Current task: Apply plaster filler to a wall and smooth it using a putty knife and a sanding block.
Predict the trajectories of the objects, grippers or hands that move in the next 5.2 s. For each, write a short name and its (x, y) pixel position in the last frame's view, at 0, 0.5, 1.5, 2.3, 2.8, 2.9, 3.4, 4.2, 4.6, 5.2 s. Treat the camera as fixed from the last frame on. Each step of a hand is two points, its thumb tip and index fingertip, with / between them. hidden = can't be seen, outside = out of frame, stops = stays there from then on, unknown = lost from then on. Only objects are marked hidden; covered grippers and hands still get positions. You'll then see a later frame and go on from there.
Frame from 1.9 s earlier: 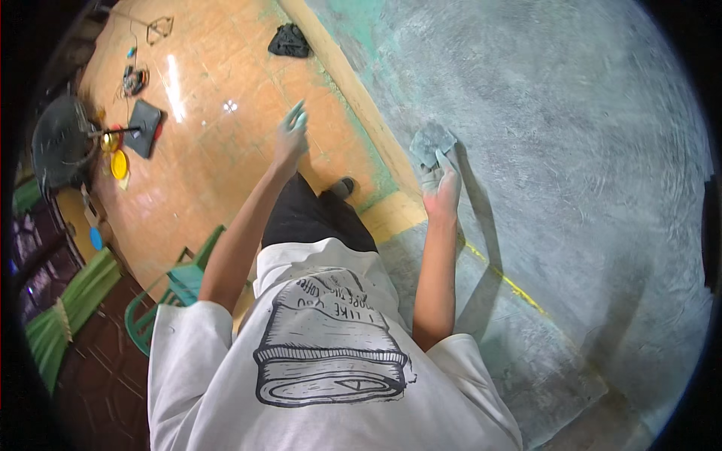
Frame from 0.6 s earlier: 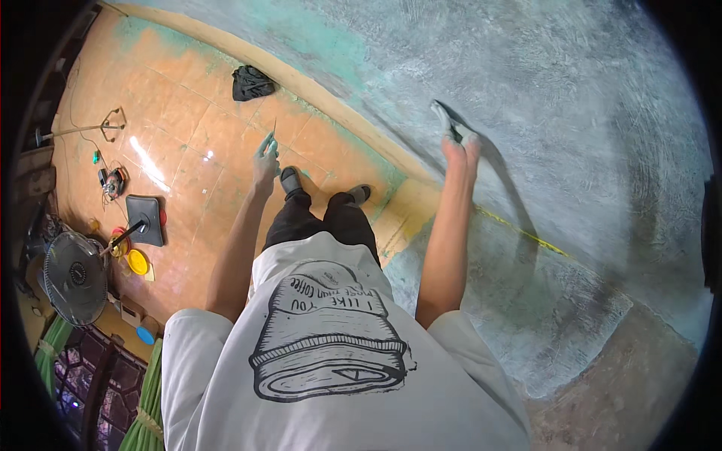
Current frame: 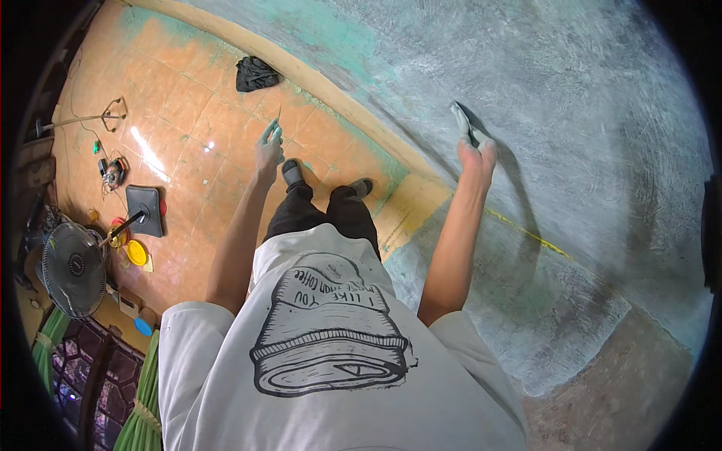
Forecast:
green-handled putty knife: (275, 126) (282, 123) (278, 126) (270, 135) (280, 134) (279, 135) (270, 136) (274, 137) (283, 132) (382, 119)
folded gray sandpaper: (465, 122) (456, 117) (460, 116) (461, 113) (452, 112) (454, 113) (463, 114) (463, 115) (465, 114) (441, 156)
left hand: (280, 130)/(278, 122) (284, 130)/(284, 121) (282, 130)/(282, 123) (273, 138)/(272, 132) (281, 138)/(280, 131) (280, 138)/(280, 131) (273, 140)/(272, 132) (279, 139)/(279, 132) (288, 136)/(287, 129) (386, 125)/(382, 110)
right hand: (470, 121)/(459, 107) (463, 112)/(455, 102) (469, 117)/(454, 101) (468, 114)/(454, 95) (465, 115)/(450, 98) (464, 116)/(449, 99) (469, 116)/(454, 98) (471, 118)/(456, 100) (471, 118)/(457, 98) (444, 155)/(441, 141)

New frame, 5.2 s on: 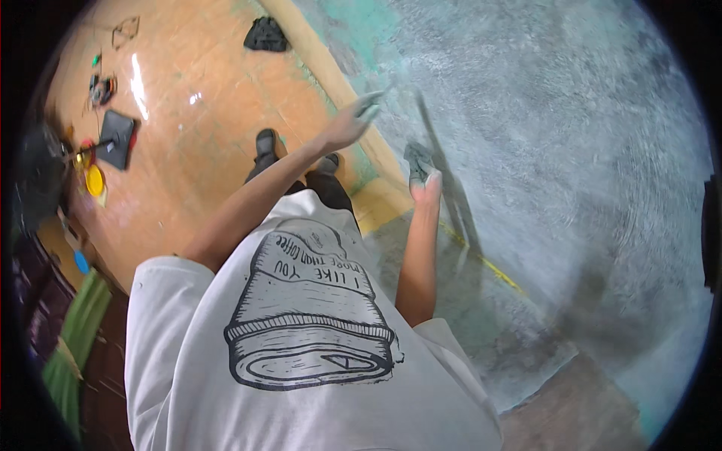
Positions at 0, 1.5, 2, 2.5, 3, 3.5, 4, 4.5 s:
green-handled putty knife: (372, 103) (444, 133) (443, 132) (445, 133) (438, 128) (444, 130) (442, 127) (447, 131)
left hand: (375, 108)/(376, 95) (448, 157)/(443, 134) (449, 149)/(442, 127) (448, 151)/(441, 129) (444, 142)/(436, 121) (449, 146)/(441, 124) (448, 143)/(440, 122) (453, 147)/(444, 126)
right hand: (421, 158)/(422, 145) (439, 179)/(434, 165) (443, 172)/(433, 160) (444, 168)/(434, 157) unknown

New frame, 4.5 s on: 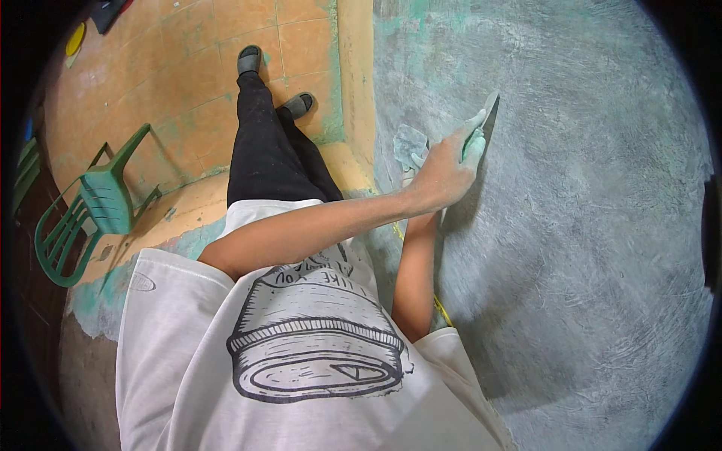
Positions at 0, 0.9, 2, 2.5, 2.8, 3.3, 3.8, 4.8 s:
green-handled putty knife: (481, 122) (474, 123) (453, 116) (450, 61) (320, 32) outside outside outside
folded gray sandpaper: (410, 145) (406, 144) hidden (410, 142) (456, 103) (473, 107) (484, 117) (479, 121)
left hand: (479, 143)/(478, 114) (466, 149)/(470, 116) (435, 154)/(451, 118) (446, 79)/(453, 55) (326, 43)/(334, 23) outside outside outside
right hand: (438, 169)/(428, 152) (429, 159)/(422, 142) (426, 165)/(424, 141) (420, 149)/(422, 133) (458, 117)/(464, 96) (486, 117)/(486, 97) (490, 123)/(486, 100) (488, 122)/(486, 104)

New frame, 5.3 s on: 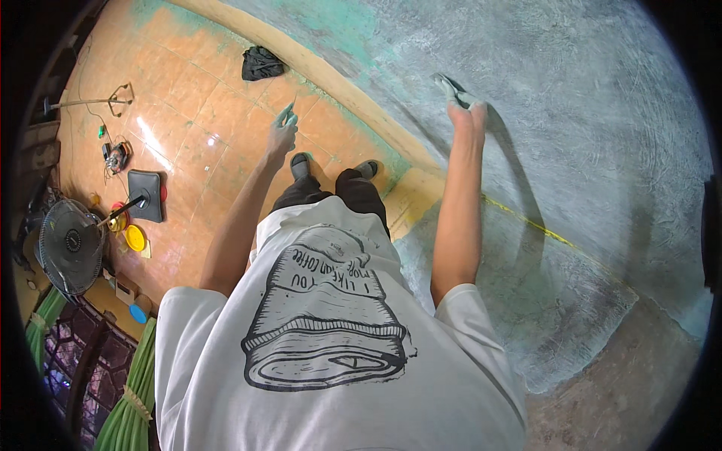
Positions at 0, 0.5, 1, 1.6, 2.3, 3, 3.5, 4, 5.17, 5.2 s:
green-handled putty knife: (291, 108) (293, 117) (288, 120) (288, 119) (291, 125) (280, 110) (277, 111) (274, 112) (386, 98) (388, 98)
folded gray sandpaper: (453, 89) (460, 90) (453, 91) (464, 91) (445, 79) (434, 69) (422, 65) (411, 58) (334, 87) (328, 91)
left hand: (295, 118)/(292, 107) (299, 122)/(296, 112) (292, 126)/(289, 116) (292, 129)/(289, 116) (293, 130)/(291, 119) (283, 117)/(280, 108) (283, 116)/(280, 105) (283, 111)/(280, 103) (343, 105)/(341, 106) (337, 104)/(335, 104)
right hand: (463, 90)/(450, 79) (469, 92)/(455, 77) (465, 93)/(455, 80) (468, 92)/(453, 77) (459, 78)/(451, 68) (447, 69)/(430, 57) (439, 68)/(441, 51) (420, 59)/(418, 45) (390, 100)/(388, 94) (396, 101)/(394, 95)

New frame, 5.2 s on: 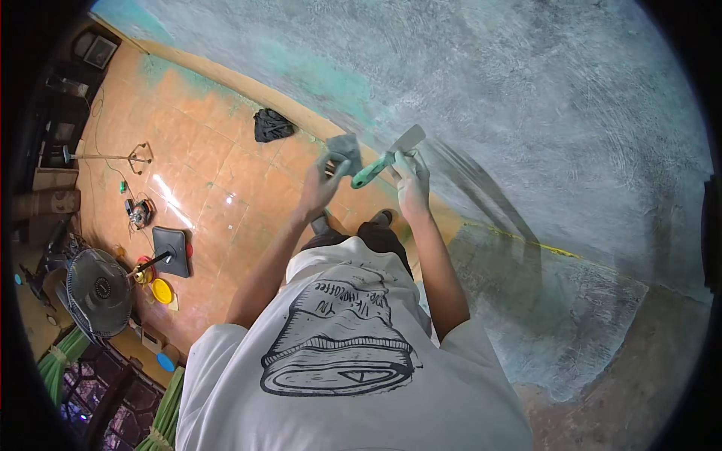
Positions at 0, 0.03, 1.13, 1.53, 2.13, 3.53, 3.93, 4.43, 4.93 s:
green-handled putty knife: (389, 157) (391, 157) (450, 226) (438, 222) (437, 221) (424, 237) (441, 259) (420, 232) (421, 235)
folded gray sandpaper: (344, 152) (340, 155) (400, 145) (400, 136) (406, 133) (415, 143) (405, 141) (414, 143) (416, 142)
left hand: (354, 168)/(352, 168) (349, 167)/(347, 167) (404, 151)/(395, 140) (421, 139)/(404, 132) (407, 134)/(399, 133) (412, 142)/(416, 142) (404, 140)/(398, 138) (414, 144)/(407, 138) (417, 144)/(412, 138)
right hand: (393, 158)/(391, 153) (399, 159)/(396, 153) (441, 218)/(441, 218) (455, 229)/(451, 223) (451, 230)/(451, 225) (433, 251)/(432, 248) (432, 245)/(432, 243) stops

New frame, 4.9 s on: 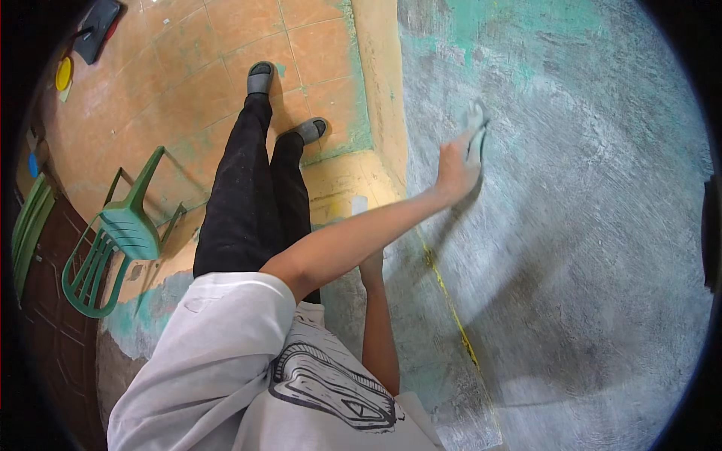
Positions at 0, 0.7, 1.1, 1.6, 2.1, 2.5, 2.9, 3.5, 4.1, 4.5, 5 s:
green-handled putty knife: (359, 206) (354, 252) (357, 203) (353, 208) (357, 203) (361, 199) (358, 197) (360, 204) (361, 237) (362, 238) (368, 225)
folded gray sandpaper: (476, 123) (435, 92) (440, 113) (440, 117) (442, 99) (451, 99) (453, 109) (470, 140) (438, 97) (446, 98) (426, 91)
left hand: (476, 127)/(476, 112) (442, 99)/(441, 88) (448, 124)/(446, 107) (453, 130)/(450, 113) (445, 110)/(445, 91) (453, 114)/(450, 93) (455, 123)/(457, 106) (465, 155)/(465, 156) (443, 119)/(443, 113) (457, 119)/(457, 107) (437, 106)/(435, 95)

